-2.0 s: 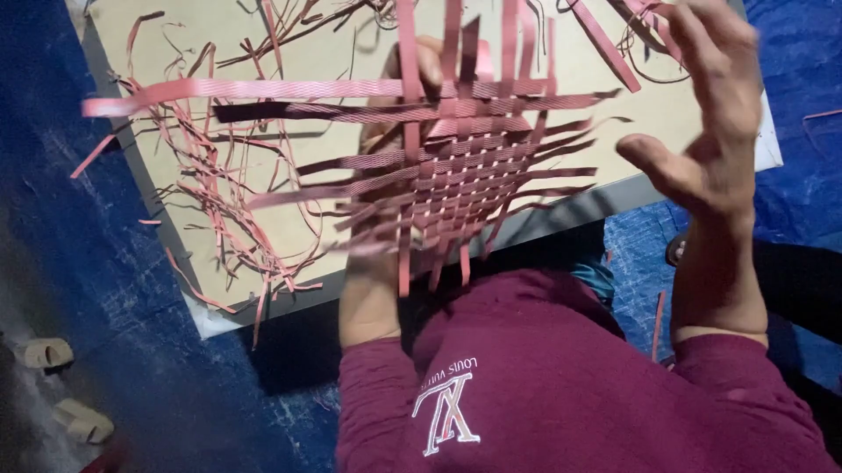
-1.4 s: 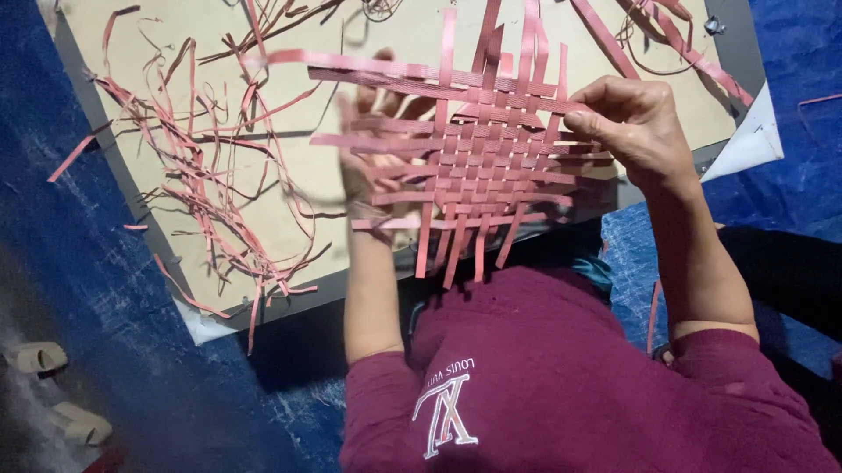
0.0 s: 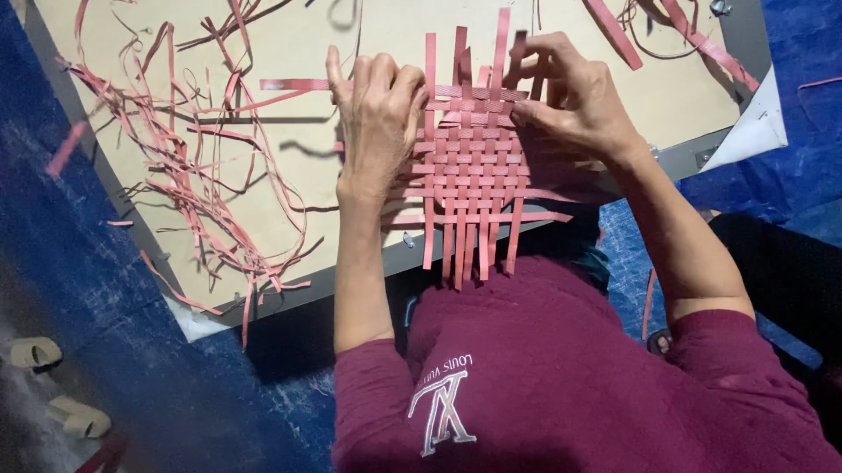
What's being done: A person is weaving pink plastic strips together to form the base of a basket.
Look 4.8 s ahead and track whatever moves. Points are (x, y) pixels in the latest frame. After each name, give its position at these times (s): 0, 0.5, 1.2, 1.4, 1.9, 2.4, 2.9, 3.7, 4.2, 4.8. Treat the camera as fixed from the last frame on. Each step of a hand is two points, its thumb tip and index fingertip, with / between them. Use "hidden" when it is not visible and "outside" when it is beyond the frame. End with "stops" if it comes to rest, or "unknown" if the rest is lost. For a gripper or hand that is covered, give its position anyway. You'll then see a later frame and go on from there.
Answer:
left hand: (425, 90)/(416, 76) (427, 99)/(421, 92) (394, 101)/(373, 77) (339, 83)/(293, 63) (403, 158)/(401, 125) (410, 155)/(409, 121) (410, 188)/(405, 155) (406, 183)/(413, 160) (405, 184)/(422, 164) (409, 183)/(422, 161)
right hand: (509, 104)/(518, 59) (472, 137)/(478, 78) (476, 121)/(451, 92) (467, 123)/(448, 88) (472, 128)/(450, 93) (472, 130)/(446, 96) (478, 126)/(448, 94) (473, 127)/(443, 96) (474, 124)/(444, 96) (479, 108)/(413, 97)

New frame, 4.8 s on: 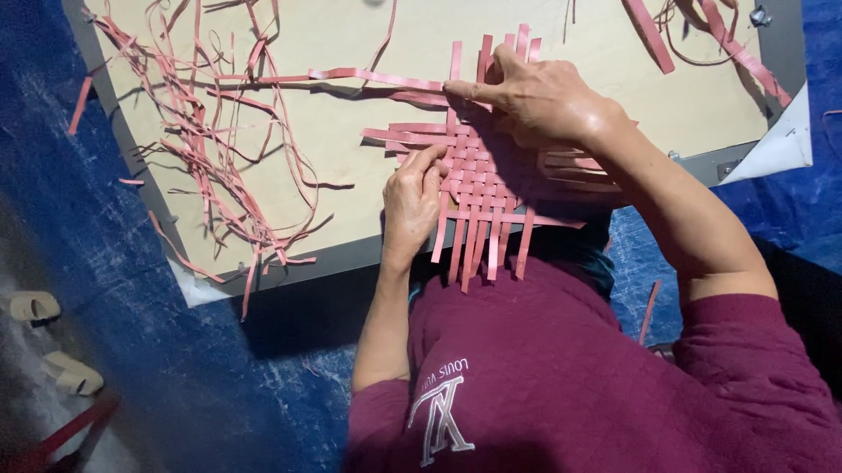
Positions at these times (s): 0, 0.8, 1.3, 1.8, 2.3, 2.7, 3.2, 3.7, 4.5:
pink woven basket base: (488, 160) (491, 152) (494, 150) (496, 151) (498, 154) (497, 151) (508, 157) (506, 152) (497, 149)
left hand: (431, 166)/(446, 145) (392, 75)/(361, 62) (439, 97)/(436, 79) (448, 129)/(463, 104) (466, 126)/(462, 127) (456, 126)/(459, 125) (459, 140)/(458, 147) (451, 132)/(456, 144) (372, 131)/(366, 98)
right hand: (510, 96)/(444, 78) (505, 108)/(454, 68) (501, 105)/(458, 66) (492, 104)/(463, 68) (498, 113)/(466, 73) (455, 95)/(479, 61) (476, 100)/(480, 69) (453, 72)/(449, 70) (449, 96)/(442, 83)

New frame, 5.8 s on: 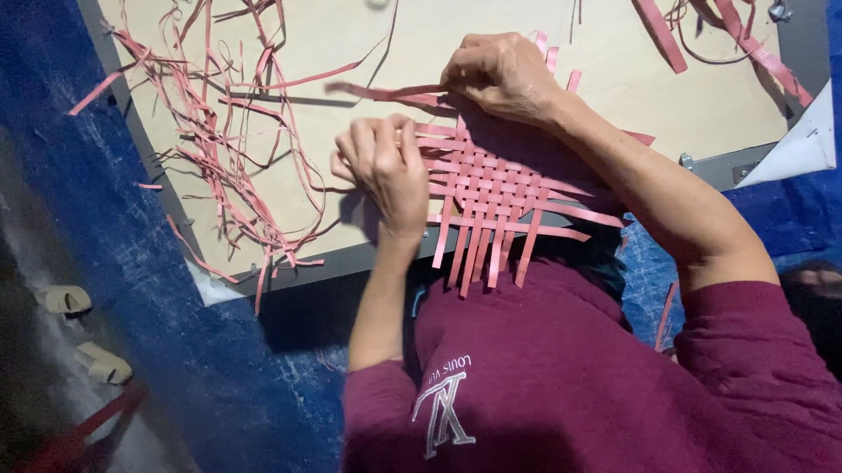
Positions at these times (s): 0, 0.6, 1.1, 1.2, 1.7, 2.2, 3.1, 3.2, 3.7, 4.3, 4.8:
pink woven basket base: (500, 163) (499, 158) (494, 160) (495, 159) (497, 159) (441, 113) (449, 119) stops
left hand: (406, 120)/(402, 123) (409, 140)/(390, 124) (446, 172)/(439, 144) (448, 170)/(441, 145) (442, 165)/(435, 132) (403, 69)/(415, 57) (444, 80)/(410, 42) (418, 81)/(403, 50) (429, 73)/(408, 95) (422, 76)/(407, 93) (420, 76)/(416, 65)
right hand: (449, 80)/(444, 83) (463, 104)/(442, 106) (452, 110)/(445, 107) (453, 109)/(443, 107) (467, 68)/(442, 65) (540, 122)/(500, 96) (492, 130)/(504, 87) (494, 137)/(509, 89) (497, 140)/(513, 89) (498, 135)/(516, 65) (499, 141)/(499, 72)

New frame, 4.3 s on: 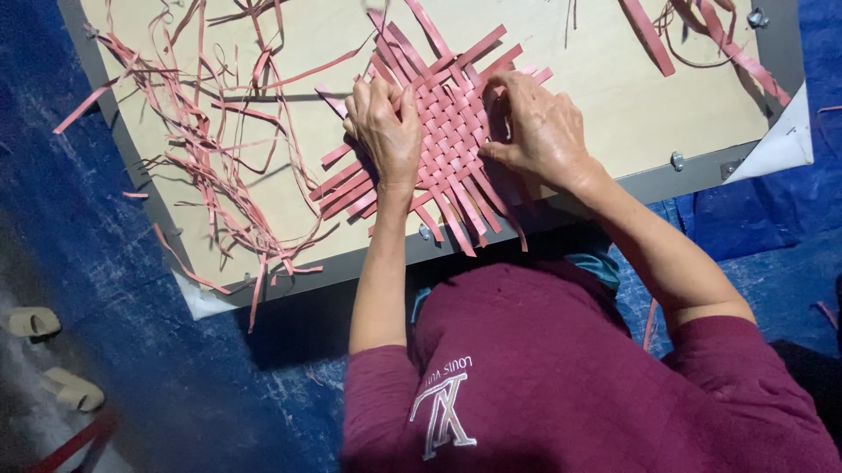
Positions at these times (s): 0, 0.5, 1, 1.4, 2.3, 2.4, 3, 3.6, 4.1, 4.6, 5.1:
pink woven basket base: (439, 130) (439, 132) (435, 132) (430, 135) (428, 136) (429, 135) (420, 131) (428, 129) (425, 128) (431, 133) (435, 133)
left hand: (408, 89)/(394, 105) (406, 89)/(401, 78) (407, 93)/(408, 66) (406, 95)/(411, 63) (389, 99)/(385, 79) (391, 90)/(380, 77) (341, 57)/(354, 70) (369, 42)/(374, 29) (383, 43)/(380, 38) (387, 117)/(403, 100) (447, 124)/(386, 81)
right hand: (483, 145)/(499, 78) (484, 151)/(483, 84) (480, 151)/(479, 78) (451, 121)/(456, 58) (424, 89)/(407, 68) (422, 96)/(402, 82) (409, 76)/(411, 64) (409, 78)/(416, 65) (414, 66)/(415, 58) (409, 73)/(407, 70) (451, 96)/(422, 60)

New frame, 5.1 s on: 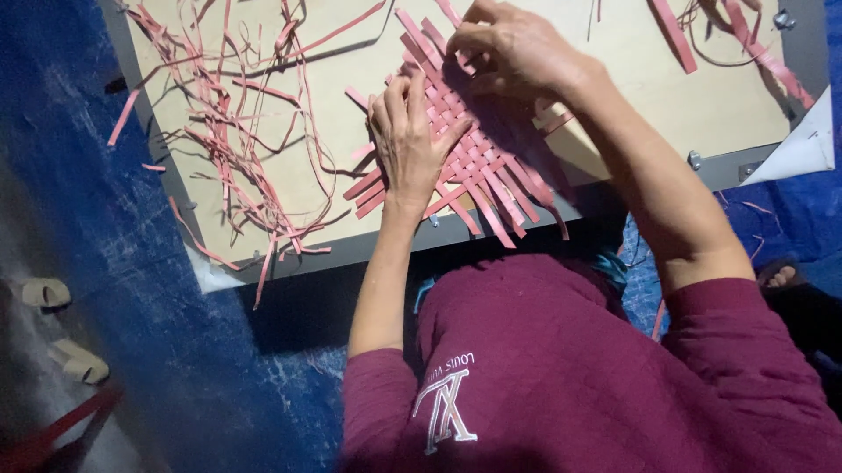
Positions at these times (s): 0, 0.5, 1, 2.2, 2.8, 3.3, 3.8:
left hand: (472, 119)/(415, 72) (475, 123)/(423, 90) (473, 124)/(424, 96) (394, 63)/(396, 59) (396, 86)/(411, 72) (418, 108)/(396, 72) (457, 137)/(430, 94)
right hand: (479, 91)/(452, 53) (483, 97)/(473, 57) (484, 97)/(471, 66) (426, 105)/(438, 87) (438, 89)/(440, 80) (441, 90)/(429, 73) (479, 122)/(481, 68)

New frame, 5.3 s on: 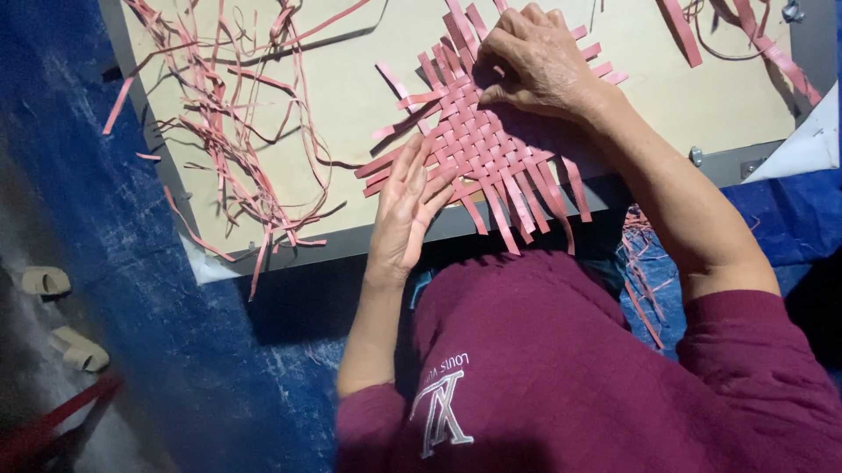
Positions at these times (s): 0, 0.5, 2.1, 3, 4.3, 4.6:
pink woven basket base: (476, 130) (483, 131) (499, 115) (533, 121) stops
left hand: (421, 167)/(418, 136) (424, 169)/(411, 133) (448, 176)/(428, 126) (486, 154)/(477, 112) (484, 154)/(487, 126) (484, 154)/(487, 125)
right hand: (476, 106)/(489, 51) (479, 110)/(492, 55) outside (579, 188)/(591, 178) (622, 140)/(633, 133) (578, 132)/(623, 103)

